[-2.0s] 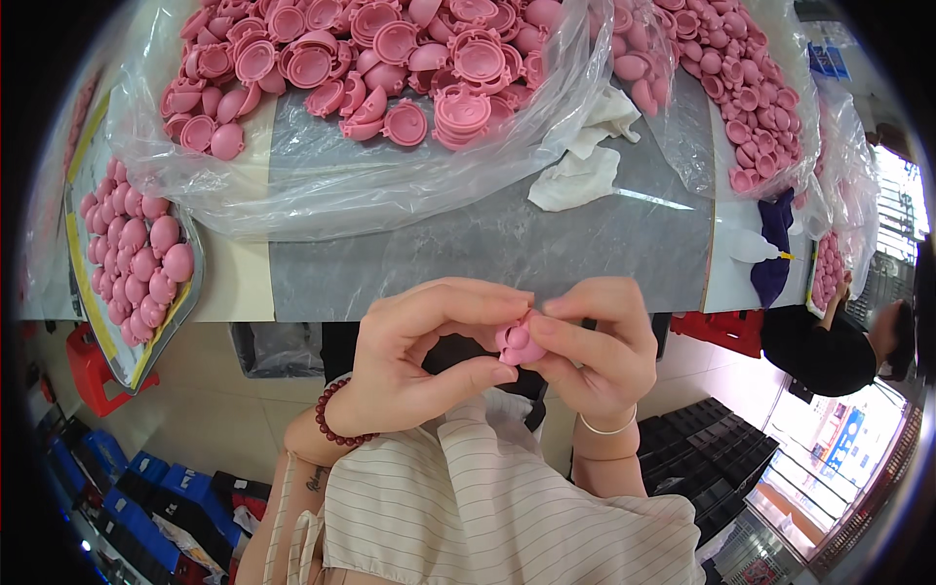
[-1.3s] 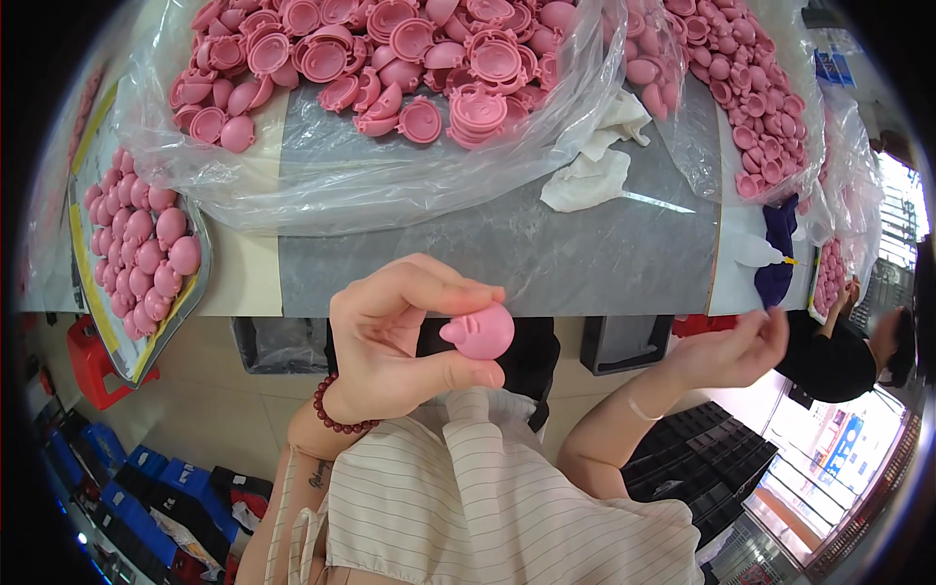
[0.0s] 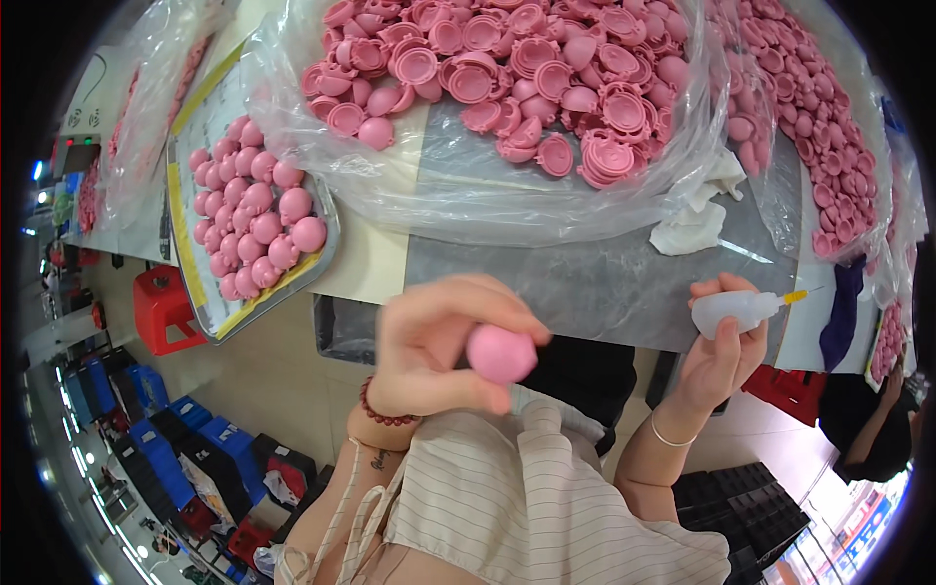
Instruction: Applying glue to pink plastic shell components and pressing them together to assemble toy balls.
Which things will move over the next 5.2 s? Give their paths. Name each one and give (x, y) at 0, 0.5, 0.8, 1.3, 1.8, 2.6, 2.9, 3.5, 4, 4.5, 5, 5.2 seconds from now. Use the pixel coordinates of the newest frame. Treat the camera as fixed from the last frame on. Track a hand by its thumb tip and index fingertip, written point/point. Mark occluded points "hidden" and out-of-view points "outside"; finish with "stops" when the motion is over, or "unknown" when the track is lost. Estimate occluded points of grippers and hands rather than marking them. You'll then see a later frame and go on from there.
glue bottle with yellow nozzle: (734, 312) (726, 310) (724, 312) (730, 314) (744, 422) (701, 459) (695, 444) (701, 440) (799, 408) (832, 313) stops
pink plastic toy ball: (502, 352) (265, 201) (269, 200) (269, 200) (269, 200) hidden hidden hidden hidden hidden hidden hidden
large pink half shell: (376, 133) (376, 133) (381, 135) (389, 137) (608, 339) (616, 352) (615, 353) (607, 348) (606, 358) (584, 363) (577, 343) (551, 333)
left hand: (490, 421)/(514, 326) (261, 195)/(244, 169) (389, 141)/(388, 110) (398, 146)/(387, 109) (590, 353)/(604, 287) (599, 382)/(608, 308) (598, 386)/(608, 312) (587, 378)/(608, 320) (579, 378)/(608, 332) (553, 383)/(576, 319) (567, 386)/(565, 287) (541, 372)/(538, 283)
right hand: (732, 319)/(729, 274) (722, 318)/(721, 275) (719, 322)/(719, 276) (725, 323)/(722, 278) (722, 494)/(749, 402) (636, 505)/(688, 411) (639, 496)/(687, 395) (691, 515)/(689, 384) (794, 442)/(828, 380) (839, 318)/(854, 332) (774, 143)/(772, 112) (780, 148)/(777, 137)

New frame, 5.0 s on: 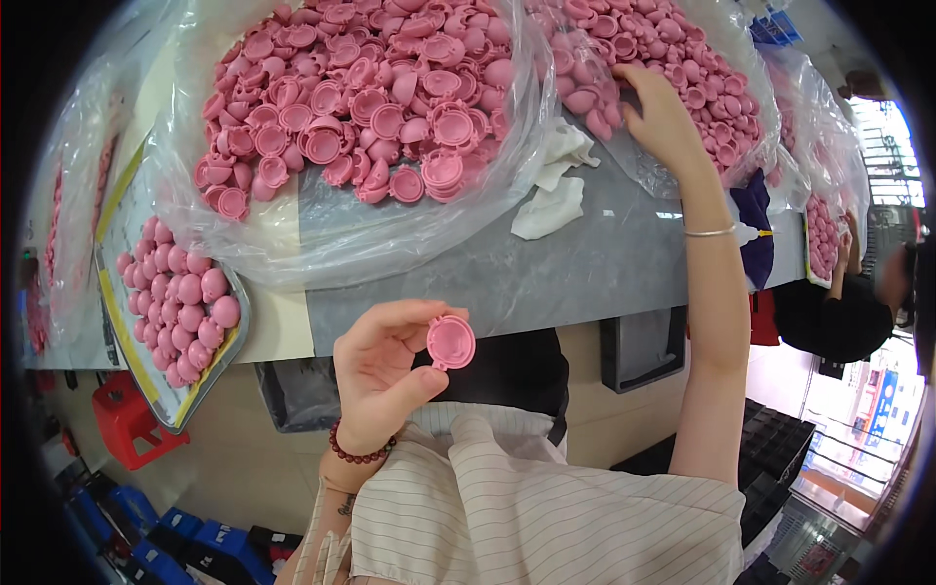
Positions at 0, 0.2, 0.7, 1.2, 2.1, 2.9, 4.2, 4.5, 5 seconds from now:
glue bottle with yellow nozzle: (744, 234) (744, 234) (744, 234) (744, 234) (744, 234) (708, 245) (608, 278) (598, 275) (557, 342)
large pink half shell: (450, 342) (428, 340) (445, 332) (482, 336) (473, 334) (440, 350) hidden hidden hidden
small pink shell cap: hidden (633, 105) (610, 263) (575, 308) (476, 329) (440, 350) hidden hidden hidden
large pink half shell: hidden hidden hidden (270, 177) (270, 177) (270, 177) (264, 175) (295, 220) (473, 320)
left hand: (449, 380)/(433, 298) (423, 375)/(411, 302) (435, 364)/(435, 292) (478, 373)/(468, 300) (494, 382)/(475, 303) (419, 408)/(456, 314) (305, 223)/(284, 185) (301, 260)/(290, 253) (486, 349)/(473, 291)
right hand: (626, 102)/(618, 74) (632, 103)/(629, 95) (612, 229)/(612, 232) (564, 327)/(576, 291) (536, 360)/(555, 330) (717, 237)/(711, 221) (605, 284)/(593, 251) (591, 281)/(584, 252) (560, 372)/(530, 324)

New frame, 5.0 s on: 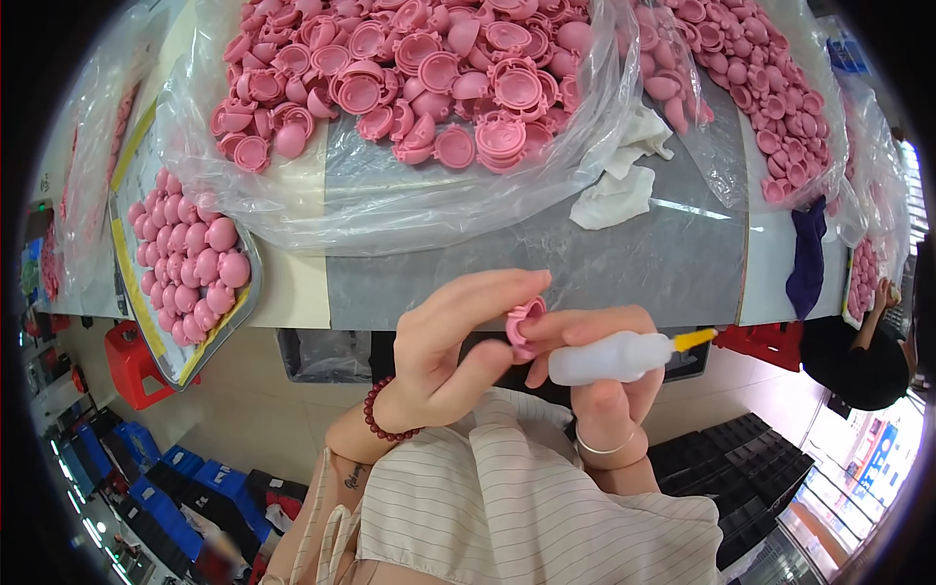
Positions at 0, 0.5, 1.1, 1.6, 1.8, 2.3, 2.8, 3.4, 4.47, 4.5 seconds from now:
glue bottle with yellow nozzle: (610, 358) (691, 373) (625, 447) (631, 431) (649, 437) (642, 429) (788, 286) hidden (789, 254) (789, 254)
large pink half shell: (525, 328) (523, 339) (531, 345) (531, 348) (534, 347) (527, 345) (489, 372) (470, 362) (512, 340) (512, 340)
left hand: (528, 350)/(524, 284) (504, 375)/(512, 279) (519, 383)/(512, 301) (518, 391)/(512, 308) (522, 391)/(516, 305) (518, 379)/(521, 319) (464, 396)/(487, 343) (427, 377)/(481, 303) (504, 374)/(500, 286) (505, 374)/(500, 287)
right hand: (608, 396)/(585, 335) (681, 412)/(694, 296) (581, 515)/(609, 401) (627, 520)/(613, 382) (654, 520)/(630, 388) (627, 511)/(621, 374) (796, 293)/(813, 280) (803, 211)/(825, 206) (690, 259)/(696, 251) (695, 257)/(702, 246)

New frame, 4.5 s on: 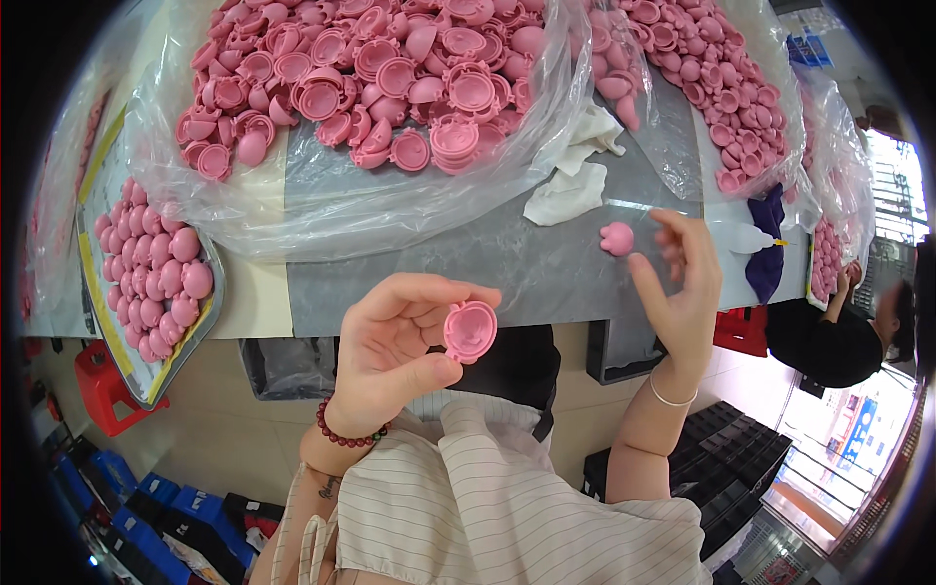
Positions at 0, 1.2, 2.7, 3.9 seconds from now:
glue bottle with yellow nozzle: (746, 238) (746, 238) (640, 252) (631, 254)
large pink half shell: (469, 331) (484, 353) (449, 352) (153, 290)
small pink shell cap: (616, 238) (490, 358) (464, 359) (155, 289)
left hand: (466, 368)/(456, 284) (500, 407)/(486, 317) (463, 422)/(454, 319) (175, 278)/(156, 271)
right hand: (651, 247)/(657, 236) (580, 336)/(598, 316) (637, 254)/(631, 222) (625, 259)/(620, 223)

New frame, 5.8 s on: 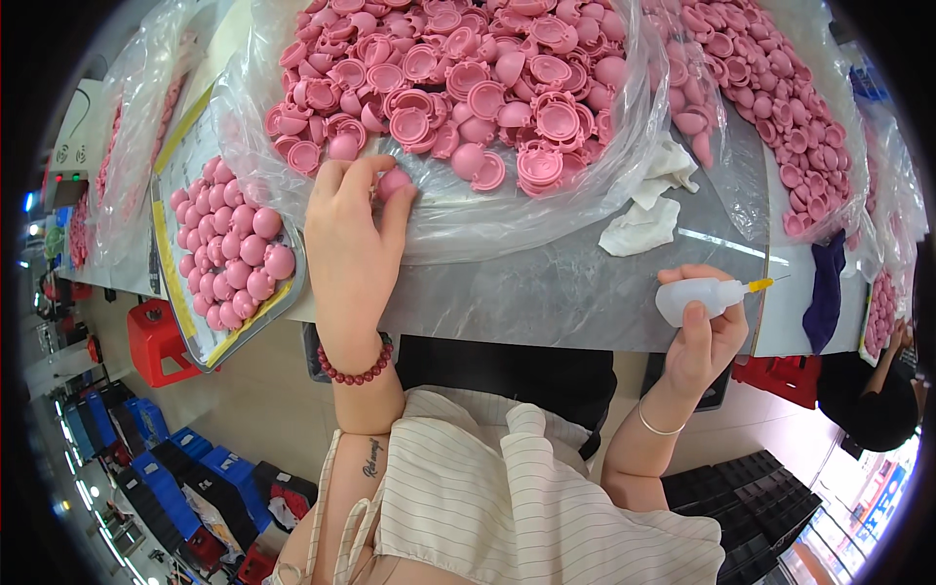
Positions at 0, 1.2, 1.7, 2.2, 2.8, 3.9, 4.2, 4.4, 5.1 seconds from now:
glue bottle with yellow nozzle: (699, 298) (623, 388) (643, 394) (719, 395) (655, 475) (667, 462) (667, 460) (762, 428) (809, 304)
large pink half shell: (393, 184) (552, 342) (575, 374) (572, 370) (571, 372) (567, 372) (567, 368) (571, 364) (529, 362)
left hand: (400, 190)/(387, 163) (537, 337)/(563, 301) (556, 410)/(576, 315) (551, 415)/(559, 328) (553, 422)/(557, 338) (557, 407)/(562, 348) (558, 395)/(564, 346) (547, 388)/(555, 346) (502, 407)/(519, 323)
right hand: (695, 302)/(694, 270) (608, 420)/(597, 365) (639, 425)/(617, 368) (719, 425)/(732, 333) (615, 534)/(639, 424) (657, 532)/(654, 405) (655, 531)/(654, 408) (759, 460)/(784, 378) (825, 282)/(854, 289)

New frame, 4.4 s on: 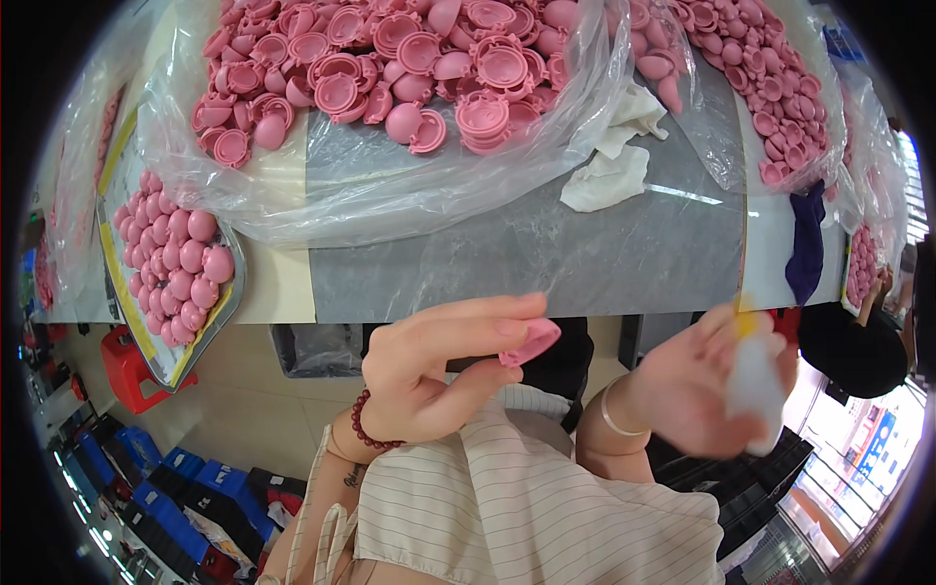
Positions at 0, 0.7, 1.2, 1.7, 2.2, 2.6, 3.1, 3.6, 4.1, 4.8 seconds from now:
glue bottle with yellow nozzle: (755, 388) (788, 250) (785, 245) (785, 245) (785, 245) (785, 245) (785, 245) (785, 245) (786, 249) (671, 246)
large pink half shell: (531, 342) (480, 349) (461, 362) (477, 349) (504, 322) (530, 339) (531, 338) (503, 316) (473, 325) (386, 346)
small pink shell cap: hidden (665, 88) (683, 93) (610, 261) (613, 243) (552, 340) (537, 332) (503, 312) (468, 326) (390, 345)
left hand: (509, 372)/(508, 326) (457, 404)/(462, 306) (443, 416)/(441, 316) (456, 400)/(458, 302) (503, 374)/(487, 285) (519, 371)/(517, 300) (522, 365)/(527, 303) (518, 361)/(499, 276) (480, 380)/(474, 290) (323, 357)/(423, 303)
right hand: (757, 427)/(776, 335) (805, 227)/(837, 234) (674, 112)/(672, 87) (629, 261)/(625, 234) (621, 256)/(636, 227) (554, 347)/(591, 317) (546, 343)/(560, 340) (573, 354)/(592, 347) (792, 258)/(806, 262) (664, 253)/(668, 208)

